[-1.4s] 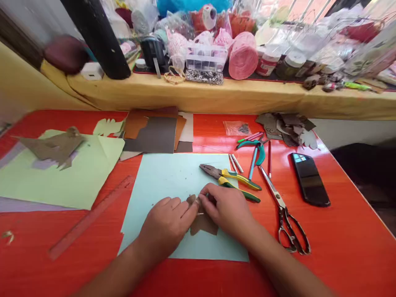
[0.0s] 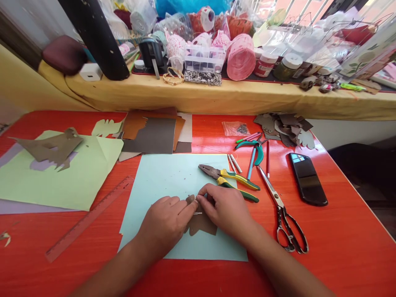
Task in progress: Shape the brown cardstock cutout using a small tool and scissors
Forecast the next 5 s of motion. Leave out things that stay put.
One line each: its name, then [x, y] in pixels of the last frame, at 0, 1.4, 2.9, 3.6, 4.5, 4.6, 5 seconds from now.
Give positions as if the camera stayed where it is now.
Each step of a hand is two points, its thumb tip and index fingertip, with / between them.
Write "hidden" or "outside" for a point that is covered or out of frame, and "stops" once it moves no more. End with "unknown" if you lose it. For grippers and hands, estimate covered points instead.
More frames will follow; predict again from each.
thin metal punch tool: [197, 214] [184, 188] [180, 197] [182, 201] [185, 197] stops
left hand: [184, 206]/[196, 204] [180, 190]/[179, 193] [186, 196]/[187, 190] [190, 198]/[197, 197] stops

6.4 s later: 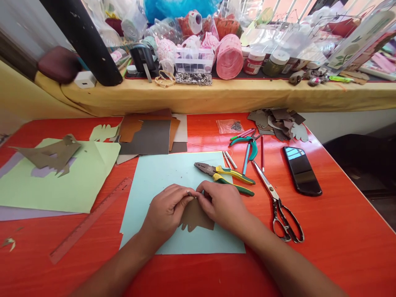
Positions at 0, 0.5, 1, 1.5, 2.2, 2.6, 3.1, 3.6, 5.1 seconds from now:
brown cardstock cutout: [196, 214] [198, 216] [199, 218] [197, 219] [197, 220] [198, 220] [196, 222] [195, 221] [197, 220]
yellow and green pliers: [220, 175] [220, 175] [216, 177] [216, 177] [247, 231] [223, 226] [202, 217] [202, 223] [200, 225]
left hand: [188, 194]/[198, 197] [189, 197]/[196, 201] [189, 197]/[197, 201] [191, 198]/[198, 202] stops
right hand: [199, 194]/[199, 196] [203, 192]/[202, 193] [220, 191]/[219, 168] [220, 186]/[217, 171] [250, 210]/[231, 213] [219, 235]/[210, 195] [208, 222]/[192, 195] [211, 222]/[194, 193] [211, 218]/[189, 189]

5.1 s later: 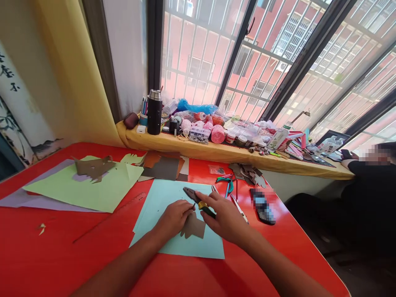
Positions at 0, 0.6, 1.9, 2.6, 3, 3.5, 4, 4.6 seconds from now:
brown cardstock cutout: [192, 226] [192, 225] [186, 220] [189, 220] stops
thin metal punch tool: hidden [191, 203] [184, 192] [184, 193] [185, 198] [186, 198] [186, 198] hidden
yellow and green pliers: [202, 205] [207, 204] [210, 198] stops
thin needle: hidden hidden hidden hidden hidden hidden [203, 181] [202, 196]
left hand: [191, 208]/[196, 212] [190, 205]/[195, 211] [188, 196]/[187, 195] [185, 193]/[183, 193] [196, 209]/[192, 210] [188, 201]/[187, 200] [187, 199]/[188, 202] [182, 196]/[185, 196]
right hand: [205, 211]/[196, 191] [211, 211]/[205, 194] [194, 211]/[192, 212] [200, 205]/[197, 204] [198, 209]/[195, 212] [208, 190]/[205, 191] [205, 179]/[205, 180] [205, 195]/[204, 200]

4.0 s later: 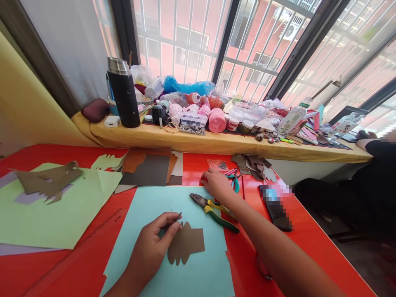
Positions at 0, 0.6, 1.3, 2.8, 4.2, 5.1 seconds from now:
thin metal punch tool: [178, 216] hidden hidden hidden [164, 208] [165, 212]
thin needle: [201, 182] [200, 213] [201, 229] [203, 230] [194, 171] hidden
left hand: [179, 220]/[181, 219] [171, 216]/[177, 214] [173, 216]/[178, 215] [172, 218]/[184, 217] [168, 210]/[167, 214] [171, 213]/[169, 217]
right hand: [204, 180]/[204, 181] [204, 212]/[202, 217] [210, 230]/[204, 231] [212, 231]/[206, 233] [200, 175]/[198, 177] [200, 187]/[197, 188]

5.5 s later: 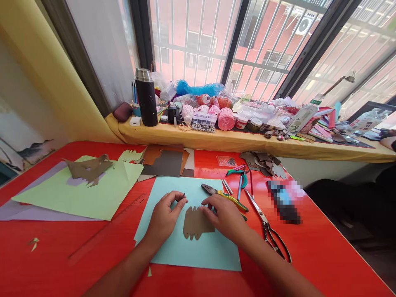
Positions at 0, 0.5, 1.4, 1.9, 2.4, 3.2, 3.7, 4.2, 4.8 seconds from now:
brown cardstock cutout: [197, 223] [196, 226] [195, 235] [196, 239] [195, 235] stops
left hand: [185, 197]/[185, 199] [179, 200]/[181, 198] [191, 217]/[193, 222] [197, 222]/[198, 219] [193, 215]/[196, 216] stops
right hand: [203, 206]/[202, 205] [201, 214]/[201, 216] [203, 222]/[204, 224] [204, 225]/[206, 226] [203, 222]/[204, 224] [202, 220]/[205, 224] [202, 220]/[204, 223] [202, 219]/[205, 223] [202, 217]/[202, 217]

